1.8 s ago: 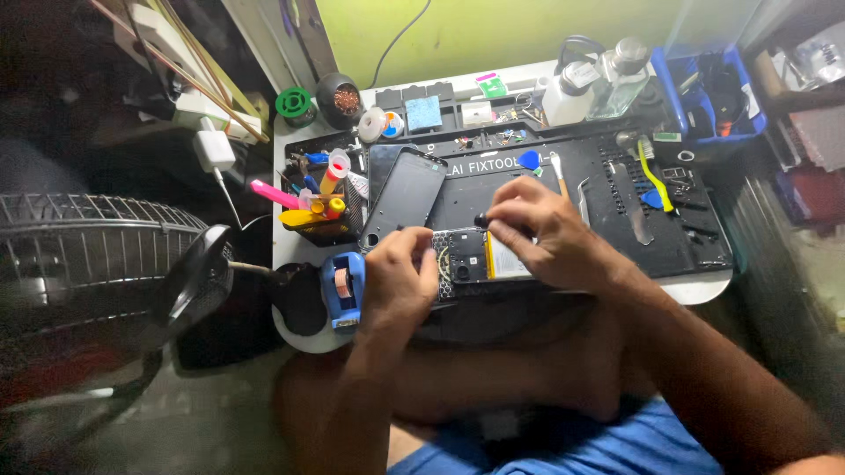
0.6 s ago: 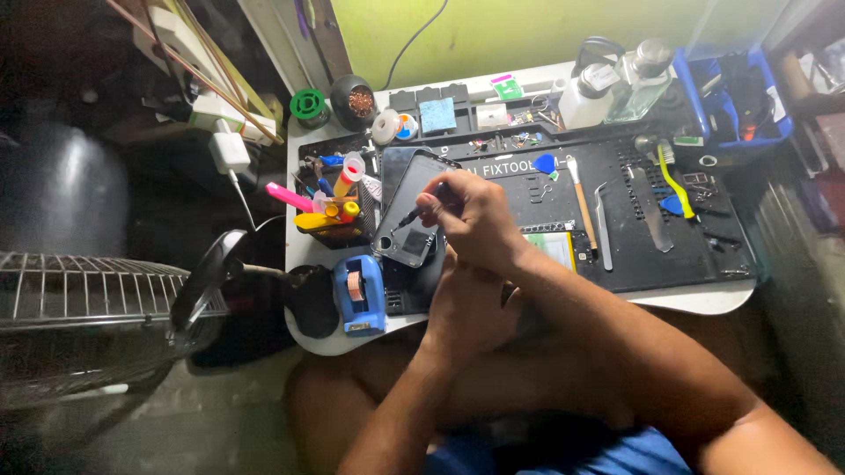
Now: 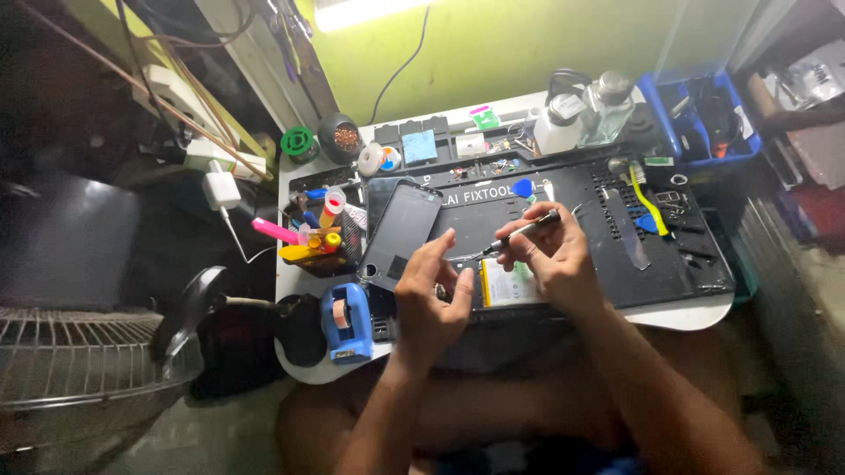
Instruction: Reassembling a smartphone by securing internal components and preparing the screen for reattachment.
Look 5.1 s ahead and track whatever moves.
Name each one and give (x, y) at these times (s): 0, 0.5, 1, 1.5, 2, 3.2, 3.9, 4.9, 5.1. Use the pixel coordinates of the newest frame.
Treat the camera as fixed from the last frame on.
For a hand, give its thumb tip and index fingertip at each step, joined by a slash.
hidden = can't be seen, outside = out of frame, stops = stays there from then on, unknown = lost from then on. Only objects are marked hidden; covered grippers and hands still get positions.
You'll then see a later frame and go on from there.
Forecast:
black precision screwdriver: (515, 236) (522, 238) (522, 239) (526, 240) (509, 226) (482, 240) stops
left hand: (464, 271)/(451, 234) (481, 272)/(476, 255) (474, 270)/(476, 258) (474, 271)/(474, 256) (473, 271)/(471, 265) stops
right hand: (518, 235)/(530, 218) (519, 240)/(531, 220) (520, 242)/(531, 224) (519, 243)/(534, 227) (492, 235)/(505, 220) (472, 237)/(465, 221) (481, 249)/(456, 224) (464, 244)/(465, 226) (471, 242)/(477, 230)

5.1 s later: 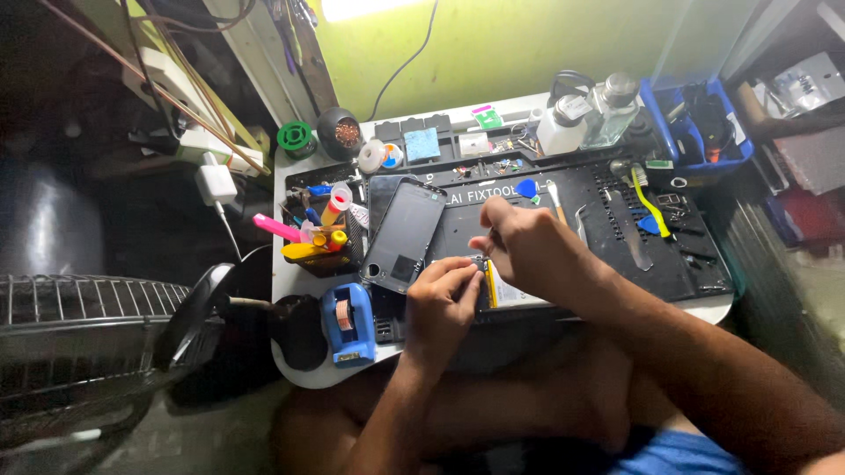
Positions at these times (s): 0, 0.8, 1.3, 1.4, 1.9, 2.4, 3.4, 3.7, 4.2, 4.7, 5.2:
black precision screwdriver: (488, 239) (488, 238) (520, 224) (531, 237) (529, 249) (533, 249) (532, 250) (533, 252) (528, 271) (505, 284) (496, 282)
left hand: (482, 273)/(479, 268) (481, 274)/(478, 270) (479, 273)/(476, 269) (479, 273)/(476, 269) (486, 274)/(483, 269) (488, 272)/(483, 270) (489, 274)/(486, 272) (503, 285)/(489, 263) (483, 292)/(483, 260) stops
right hand: (480, 242)/(487, 230) (484, 245)/(480, 226) (510, 231)/(517, 176) (519, 239)/(536, 194) (516, 252)/(536, 213) (517, 253)/(536, 215) (513, 259)/(532, 221) (511, 259)/(533, 221) (516, 278)/(515, 230) (500, 289)/(485, 253) (494, 292)/(491, 276)

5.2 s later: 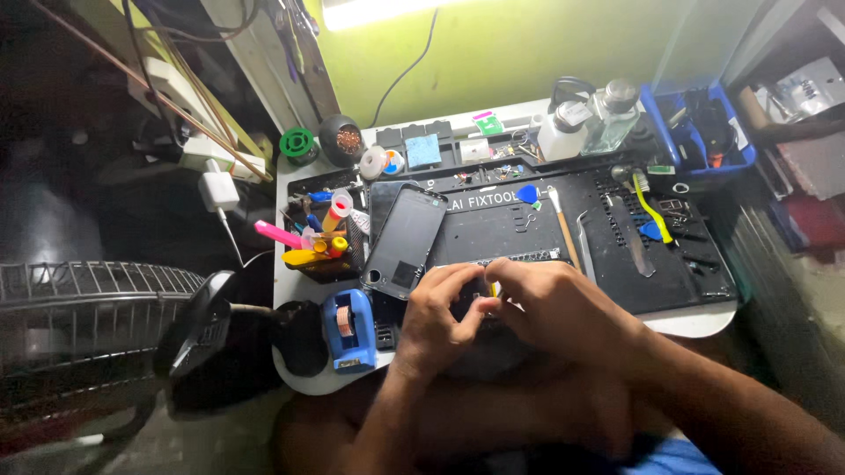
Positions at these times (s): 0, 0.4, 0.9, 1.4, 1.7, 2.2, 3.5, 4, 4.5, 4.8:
black precision screwdriver: (494, 290) hidden hidden hidden hidden hidden hidden hidden (437, 244) (440, 244)
left hand: (488, 301)/(484, 269) (484, 298)/(484, 275) (481, 300)/(485, 281) (488, 307)/(487, 282) (491, 309)/(488, 283) (498, 323)/(490, 285) (496, 319)/(485, 276) (494, 317)/(485, 275) (500, 312)/(478, 296) (506, 314)/(479, 308)
right hand: (492, 301)/(490, 284) (491, 305)/(479, 289) (487, 311)/(476, 298) (479, 319)/(462, 298) (489, 313)/(480, 300) (481, 317)/(467, 285) (486, 309)/(486, 296) (494, 307)/(488, 288) (428, 260)/(420, 234) (428, 253)/(423, 228)

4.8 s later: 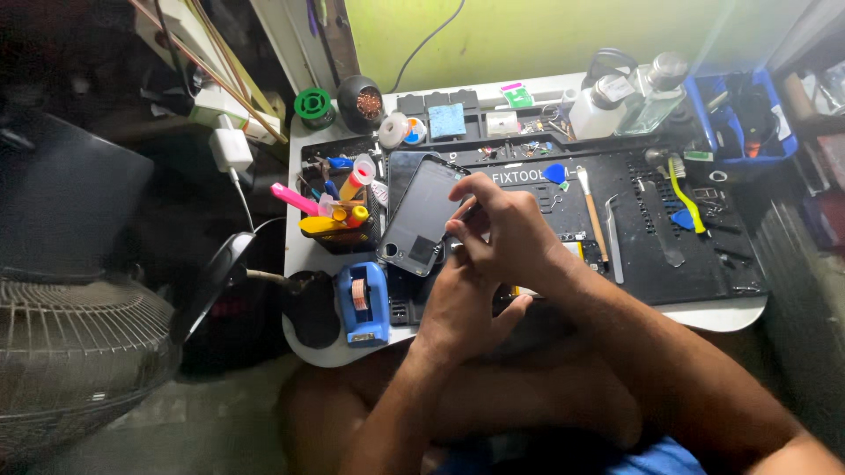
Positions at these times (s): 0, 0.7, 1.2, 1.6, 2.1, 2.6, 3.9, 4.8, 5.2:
black precision screwdriver: (469, 218) (506, 194) (555, 225) (561, 226) (560, 230) (558, 232) (560, 233) (570, 232) (548, 228)
left hand: (535, 296)/(505, 288) (507, 274)/(495, 275) (524, 256)/(505, 224) (517, 250)/(513, 233) (511, 252)/(514, 239) (510, 252)/(513, 238) (504, 249)/(511, 240) (494, 249)/(499, 235) (475, 243)/(478, 228)
right hand: (455, 227)/(452, 200) (492, 187)/(504, 171) (549, 208)/(561, 200) (552, 215)/(563, 203) (552, 220)/(564, 209) (549, 222)/(564, 209) (551, 225)/(564, 208) (558, 221)/(579, 200) (533, 229)/(534, 188)

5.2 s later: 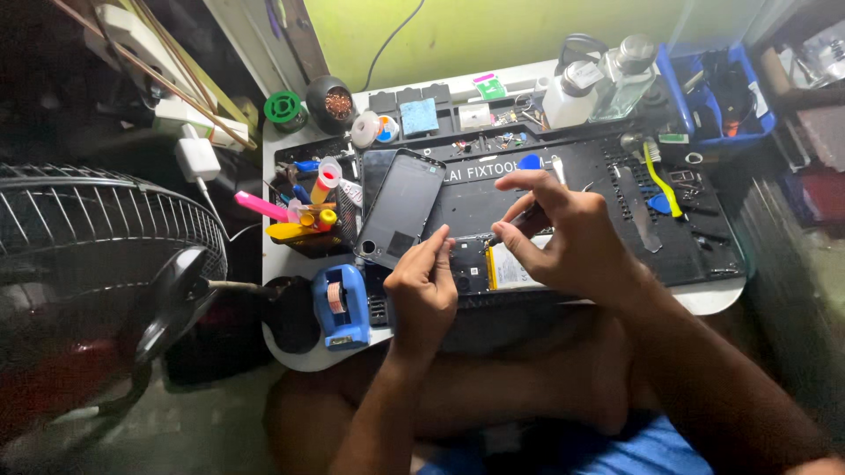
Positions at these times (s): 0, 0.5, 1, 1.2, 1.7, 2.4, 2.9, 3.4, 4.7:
black precision screwdriver: (514, 223) (476, 219) (471, 211) (466, 214) (452, 218) hidden hidden hidden (465, 231)
right hand: (500, 225)/(497, 184) (465, 221)/(451, 184) (461, 216)/(449, 184) (458, 220)/(444, 186) (450, 224)/(436, 201) (441, 225)/(432, 194) (442, 222)/(451, 208) (442, 223)/(448, 205) (452, 254)/(467, 239)

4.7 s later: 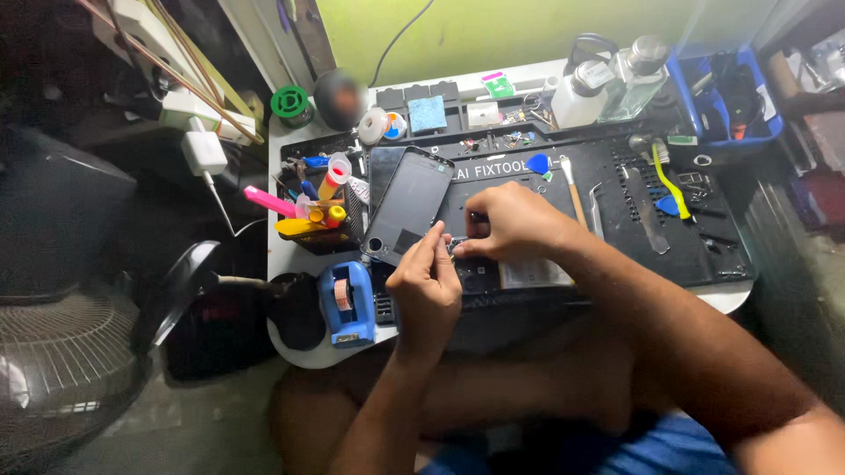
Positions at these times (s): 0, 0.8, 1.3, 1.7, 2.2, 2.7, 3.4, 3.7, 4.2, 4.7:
black precision screwdriver: (473, 230) (550, 183) (523, 222) (523, 222) (530, 228) (526, 237) (523, 236) (528, 228) (488, 235) (479, 241)
left hand: (439, 240)/(440, 222) (455, 244)/(454, 212) (464, 245)/(455, 204) (463, 245)/(455, 207) (464, 241)/(464, 224) (464, 239)/(461, 224) (465, 241)/(467, 229) (459, 241)/(459, 221) (432, 241)/(430, 222) (431, 242)/(430, 223)
right hand: (460, 253)/(475, 237) (531, 183)/(503, 191) (521, 217)/(516, 215) (521, 215)/(510, 217) (514, 231)/(527, 224) (502, 241)/(517, 236) (500, 244)/(513, 237) (517, 232)/(527, 222) (467, 255)/(472, 220) (463, 257)/(461, 224)

